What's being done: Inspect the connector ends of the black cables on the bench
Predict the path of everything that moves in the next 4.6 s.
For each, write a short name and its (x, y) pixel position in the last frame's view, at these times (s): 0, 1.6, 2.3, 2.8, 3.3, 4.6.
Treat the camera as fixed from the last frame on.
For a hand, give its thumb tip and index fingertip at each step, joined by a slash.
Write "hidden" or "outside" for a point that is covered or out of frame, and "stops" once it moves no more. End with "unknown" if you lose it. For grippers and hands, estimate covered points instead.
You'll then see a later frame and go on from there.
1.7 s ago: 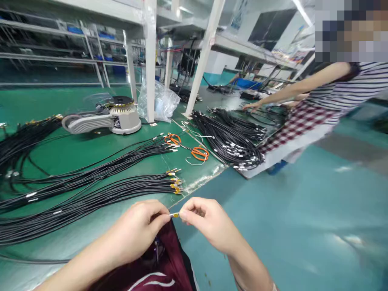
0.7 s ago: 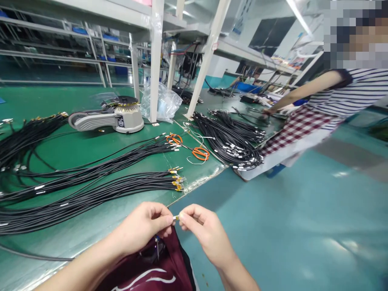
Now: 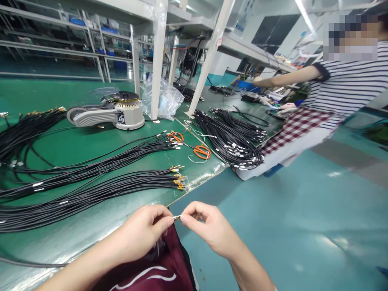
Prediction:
black cable with metal connector: (18, 264) (68, 172) hidden hidden hidden hidden
right hand: (182, 215)/(184, 223) (188, 138)/(186, 141) (177, 172)/(178, 173) unknown

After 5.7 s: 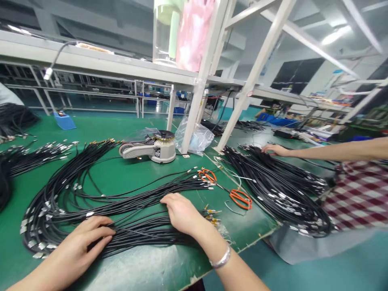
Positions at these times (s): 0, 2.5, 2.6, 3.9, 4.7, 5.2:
black cable with metal connector: hidden hidden hidden hidden (93, 268) (98, 280)
left hand: (111, 239)/(117, 234) (28, 240)/(43, 238) (25, 238)/(42, 236) (31, 236)/(47, 235) (76, 267)/(92, 263) (184, 276)/(189, 275)
right hand: (170, 204)/(161, 202) (140, 255)/(133, 251) (128, 254)/(118, 247) unknown

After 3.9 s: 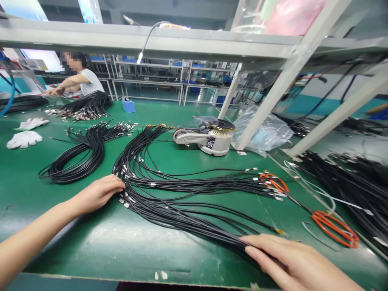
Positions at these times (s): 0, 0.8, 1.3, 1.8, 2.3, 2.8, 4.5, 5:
black cable with metal connector: hidden (163, 228) (174, 242) (188, 253) (200, 260) (199, 267) (169, 264) (162, 222)
left hand: (120, 186)/(127, 189) (152, 222)/(161, 224) (258, 284)/(262, 286) outside/(263, 285) outside outside outside (188, 277)/(209, 269)

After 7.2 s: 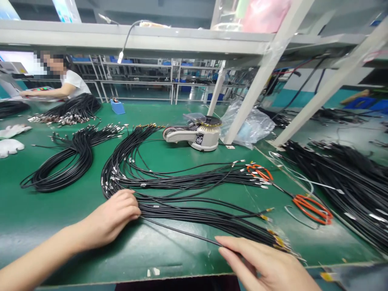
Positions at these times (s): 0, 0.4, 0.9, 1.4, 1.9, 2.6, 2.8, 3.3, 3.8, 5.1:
black cable with metal connector: (152, 222) (162, 222) (168, 243) (200, 252) (205, 259) (200, 263) (195, 267) (173, 257) (151, 186) hidden
left hand: (132, 214)/(140, 219) (218, 257)/(219, 267) outside outside outside outside outside outside (137, 199)/(143, 185) (139, 212)/(150, 204)

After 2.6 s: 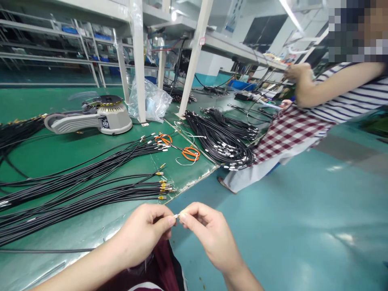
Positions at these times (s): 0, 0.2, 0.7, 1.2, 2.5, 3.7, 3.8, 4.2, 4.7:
black cable with metal connector: (30, 251) (24, 258) (6, 265) outside hidden hidden hidden hidden hidden
left hand: (178, 216)/(173, 234) (175, 220)/(173, 236) (177, 224)/(180, 235) outside outside/(19, 218) outside/(9, 229) (16, 221)/(31, 219) (27, 214)/(34, 220) (1, 223)/(18, 226)
right hand: (182, 213)/(182, 222) (184, 218)/(181, 226) (181, 222)/(183, 234) unknown

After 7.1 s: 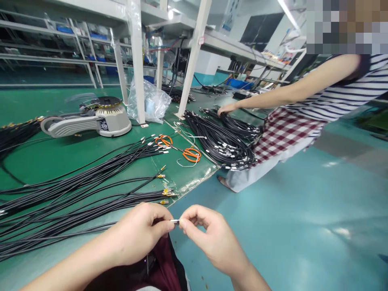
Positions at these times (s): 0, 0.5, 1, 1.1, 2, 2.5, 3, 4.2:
black cable with metal connector: (30, 240) (49, 236) (44, 204) (13, 219) hidden hidden hidden hidden
left hand: (176, 221)/(171, 235) (178, 221)/(178, 224) outside outside outside outside outside outside

